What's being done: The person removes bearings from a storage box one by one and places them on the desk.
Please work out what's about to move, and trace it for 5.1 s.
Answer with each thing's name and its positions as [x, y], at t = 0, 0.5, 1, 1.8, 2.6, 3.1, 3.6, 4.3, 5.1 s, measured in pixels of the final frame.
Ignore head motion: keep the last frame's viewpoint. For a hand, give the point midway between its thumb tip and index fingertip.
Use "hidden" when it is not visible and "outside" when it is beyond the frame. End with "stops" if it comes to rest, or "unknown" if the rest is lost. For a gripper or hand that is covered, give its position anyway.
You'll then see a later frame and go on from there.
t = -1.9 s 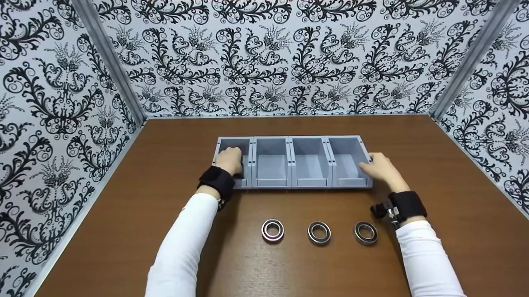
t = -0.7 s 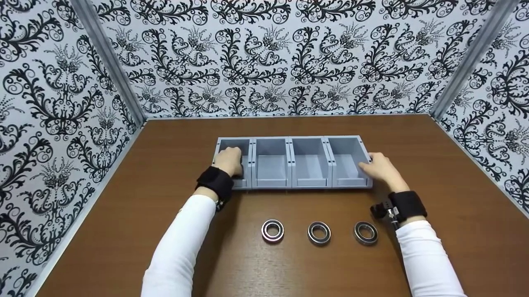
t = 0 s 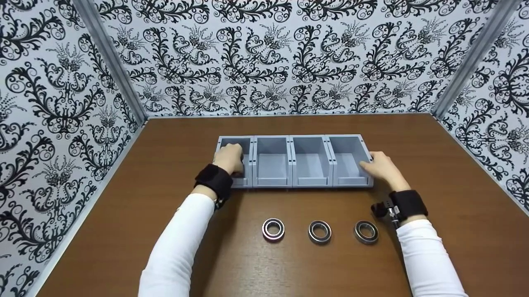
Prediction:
left hand: [240, 168] [241, 165] [241, 163] [240, 163] [241, 158] stops

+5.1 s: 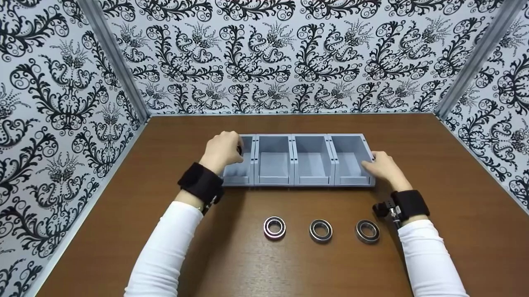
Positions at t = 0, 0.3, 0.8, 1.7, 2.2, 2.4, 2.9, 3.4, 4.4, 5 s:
black and silver ball bearing: [239, 150] [239, 152] [238, 155] [237, 166] [237, 172] [236, 175] [235, 181] [232, 189] [231, 202] [231, 210]
left hand: [242, 156] [242, 158] [241, 160] [240, 170] [242, 176] [239, 179] [236, 186] [235, 195] [234, 209] [234, 218]

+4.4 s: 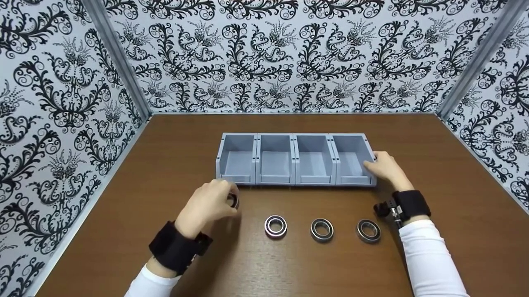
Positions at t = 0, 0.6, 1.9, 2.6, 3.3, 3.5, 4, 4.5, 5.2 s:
black and silver ball bearing: [232, 200] [233, 209] [232, 221] stops
left hand: [236, 208] [235, 216] [234, 229] [234, 231] stops

